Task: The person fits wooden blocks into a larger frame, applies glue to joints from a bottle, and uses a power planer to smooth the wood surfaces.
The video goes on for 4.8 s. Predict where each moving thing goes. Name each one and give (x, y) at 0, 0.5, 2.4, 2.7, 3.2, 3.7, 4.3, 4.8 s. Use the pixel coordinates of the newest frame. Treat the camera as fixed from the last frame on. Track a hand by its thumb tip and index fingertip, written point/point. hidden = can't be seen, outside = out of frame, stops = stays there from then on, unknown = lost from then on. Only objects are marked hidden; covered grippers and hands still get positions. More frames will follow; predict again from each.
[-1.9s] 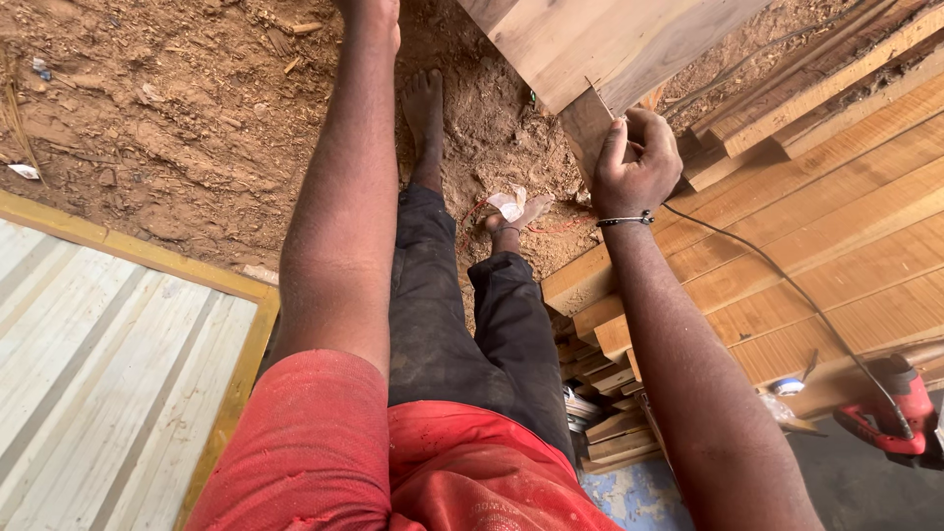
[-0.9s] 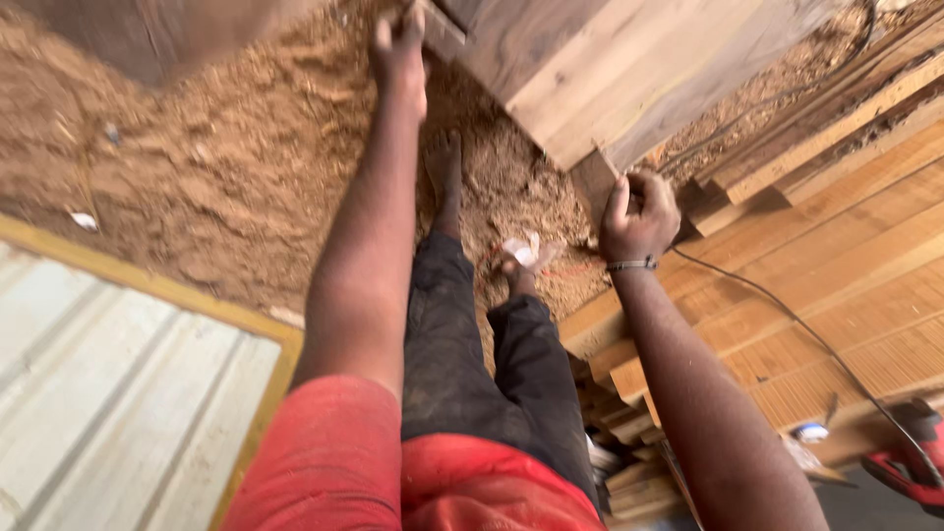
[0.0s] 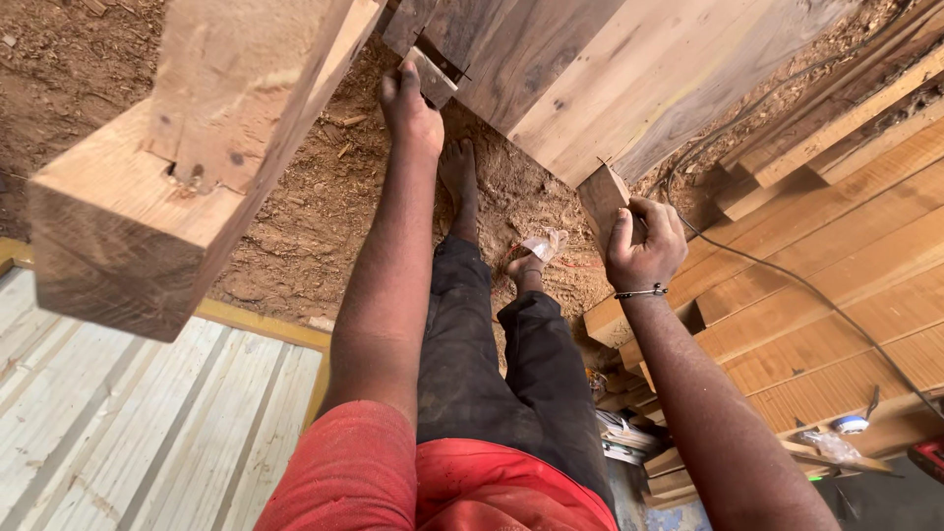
small wooden block: (431, 77) (433, 73) hidden (451, 150) (660, 416) (609, 410) (822, 450) outside
red corded power saw with metal base plate: (931, 457) (931, 457) (931, 457) (931, 457) (931, 457) (931, 457) (931, 457) outside
left hand: (408, 62)/(410, 60) (407, 60)/(409, 58) (407, 63)/(403, 59) (426, 149)/(418, 143) (647, 411)/(655, 393) (604, 419)/(609, 400) (815, 462)/(814, 441) outside
right hand: (627, 209)/(632, 203) (628, 211)/(632, 207) (634, 210)/(632, 214) (637, 210)/(638, 214) (677, 406)/(691, 391) (763, 462)/(751, 447) (936, 451)/(904, 429) outside

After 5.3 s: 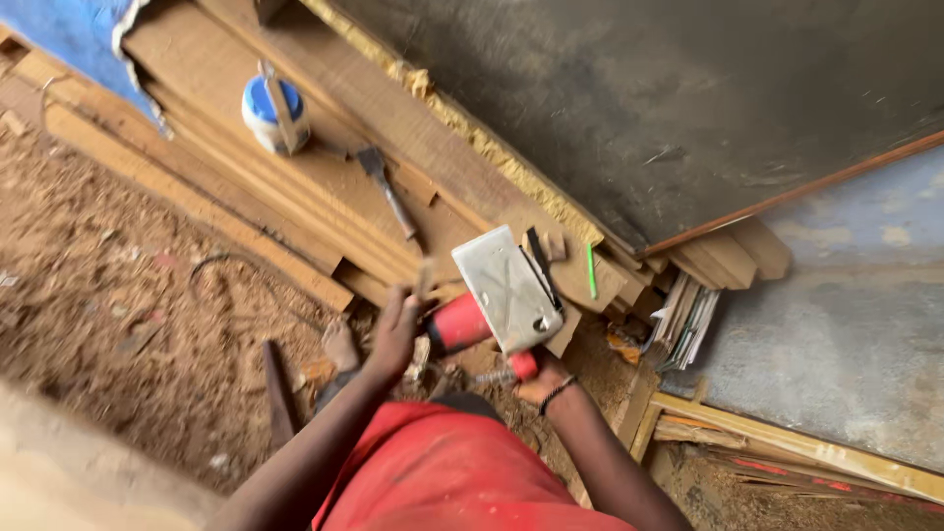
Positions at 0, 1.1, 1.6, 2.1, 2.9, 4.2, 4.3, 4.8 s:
small wooden block: (422, 283) (563, 407) (573, 406) (603, 397) (581, 362) stops
red corded power saw with metal base plate: (499, 302) (500, 371) (493, 382) (483, 376) (495, 368) (498, 375) stops
left hand: (416, 299)/(423, 292) (537, 437)/(556, 401) (547, 436)/(569, 405) (574, 419)/(605, 398) (564, 387)/(582, 363) (565, 396)/(583, 368) stops
right hand: (520, 336)/(509, 338) (492, 405)/(478, 411) (461, 418)/(451, 433) (453, 415)/(447, 434) (457, 403)/(450, 420) (463, 398)/(453, 414) stops

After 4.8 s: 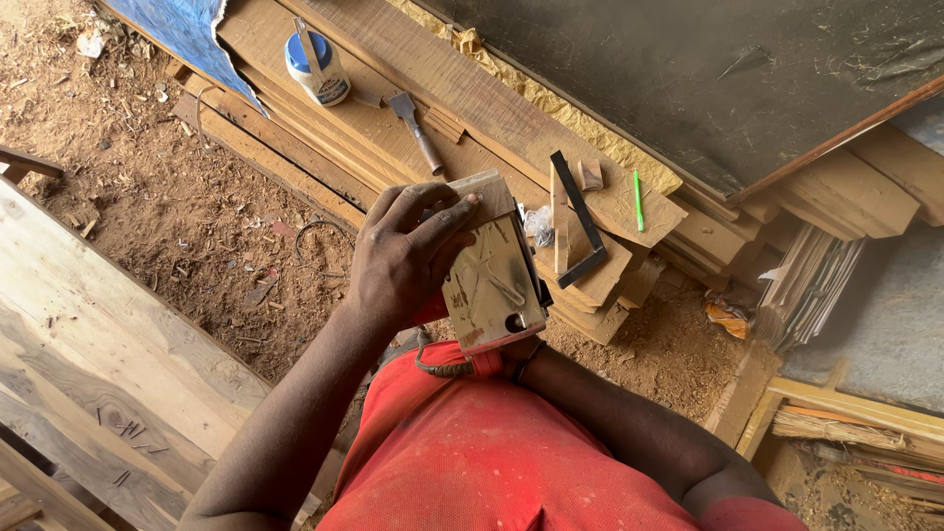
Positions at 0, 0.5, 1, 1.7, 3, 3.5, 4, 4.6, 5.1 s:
small wooden block: (482, 201) (482, 199) (485, 204) (490, 208) (504, 234) (508, 246) (437, 232) (440, 233) (464, 232)
red corded power saw with metal base plate: (487, 280) (483, 277) (478, 279) (477, 278) (469, 279) (472, 279) (461, 273) stops
left hand: (471, 239)/(475, 198) (468, 238)/(474, 199) (470, 238)/(477, 201) (476, 243)/(481, 207) (490, 261)/(496, 227) (491, 277)/(502, 245) (398, 227)/(418, 224) (423, 251)/(421, 209) (455, 262)/(457, 242)

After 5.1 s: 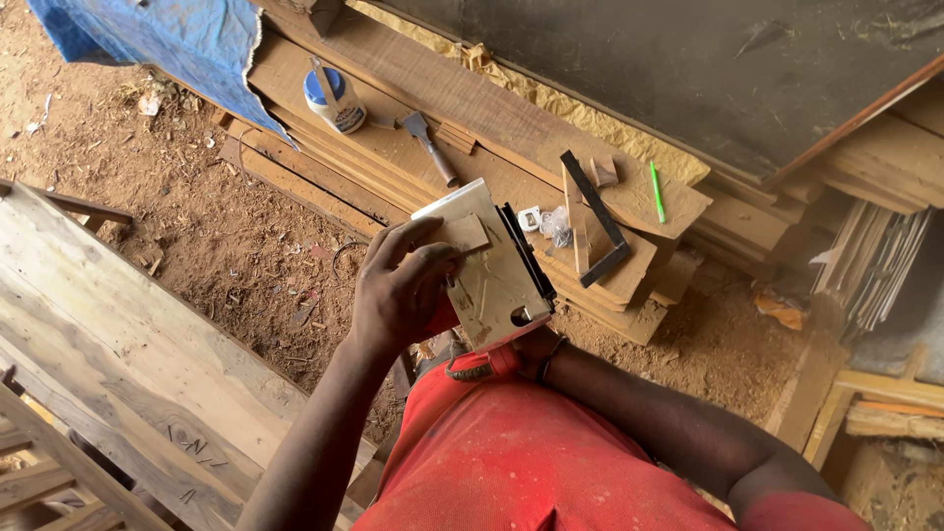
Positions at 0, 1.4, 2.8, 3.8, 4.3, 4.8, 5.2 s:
small wooden block: (459, 237) (389, 239) (372, 237) (401, 177) (413, 160) (474, 78) (483, 69)
red corded power saw with metal base plate: (481, 277) (500, 268) (508, 107) (498, 106) (498, 106) (501, 100) (503, 97)
left hand: (453, 267)/(452, 247) (366, 252)/(379, 230) (357, 241)/(371, 240) (386, 179)/(405, 171) (412, 169)/(412, 157) (474, 85)/(471, 76) (481, 75)/(480, 70)
right hand: (488, 328)/(472, 338) (513, 299)/(496, 307) (529, 129)/(521, 138) (536, 131)/(537, 148) (519, 174)/(543, 150) (513, 149)/(519, 135) (509, 153)/(513, 138)

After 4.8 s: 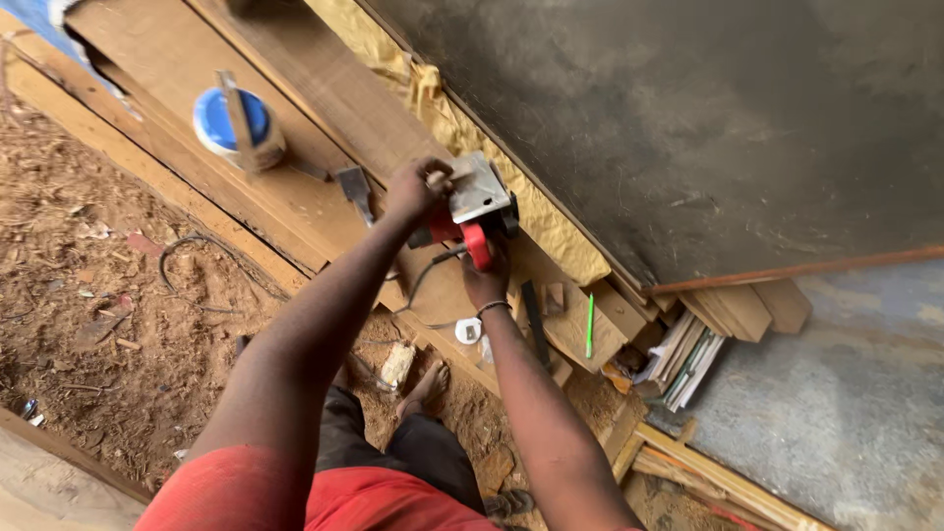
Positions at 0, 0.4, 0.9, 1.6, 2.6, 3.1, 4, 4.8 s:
small wooden block: (448, 174) (461, 167) (464, 162) (466, 158) (467, 160) (469, 158) (466, 193) (415, 296)
left hand: (446, 183)/(444, 170) (457, 174)/(456, 166) (463, 172)/(462, 165) (465, 168)/(462, 161) (465, 171)/(464, 162) (465, 168)/(464, 161) (456, 202)/(459, 189) (390, 315)/(405, 277)
right hand: (465, 251)/(474, 237) (461, 258)/(470, 243) (464, 260)/(470, 249) (467, 266)/(471, 253) (465, 266)/(473, 243) (465, 264)/(469, 239) (459, 255)/(462, 241) (468, 272)/(487, 253)

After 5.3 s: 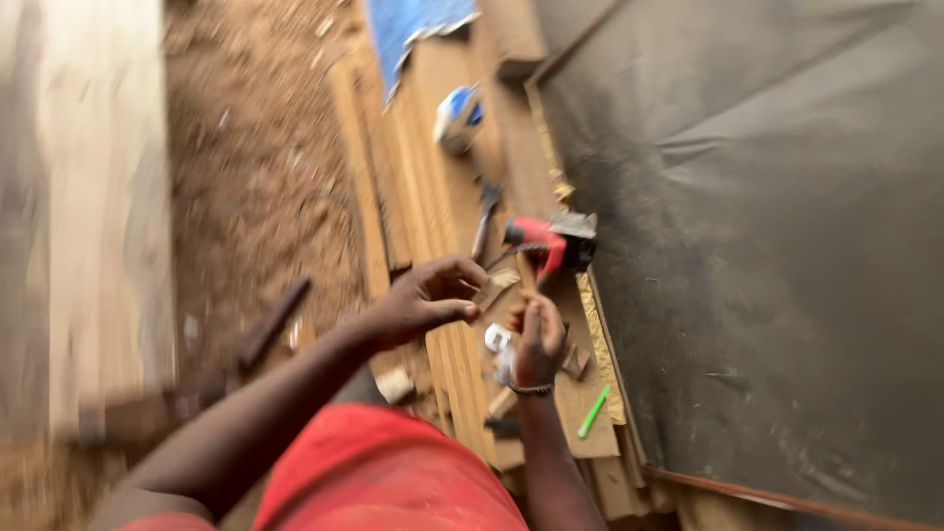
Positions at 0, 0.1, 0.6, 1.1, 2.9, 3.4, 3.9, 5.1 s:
small wooden block: (496, 288) (457, 335) (223, 439) (47, 519) hidden hidden hidden outside
left hand: (474, 309)/(487, 284) (440, 353)/(446, 326) (208, 466)/(188, 421) (25, 528)/(40, 509) unknown
right hand: (532, 304)/(524, 294) (510, 325)/(485, 310) (268, 437)/(263, 425) (37, 480)/(51, 475) (50, 425)/(55, 412) (53, 423)/(51, 410) (47, 419)/(48, 405) (81, 407)/(88, 397)

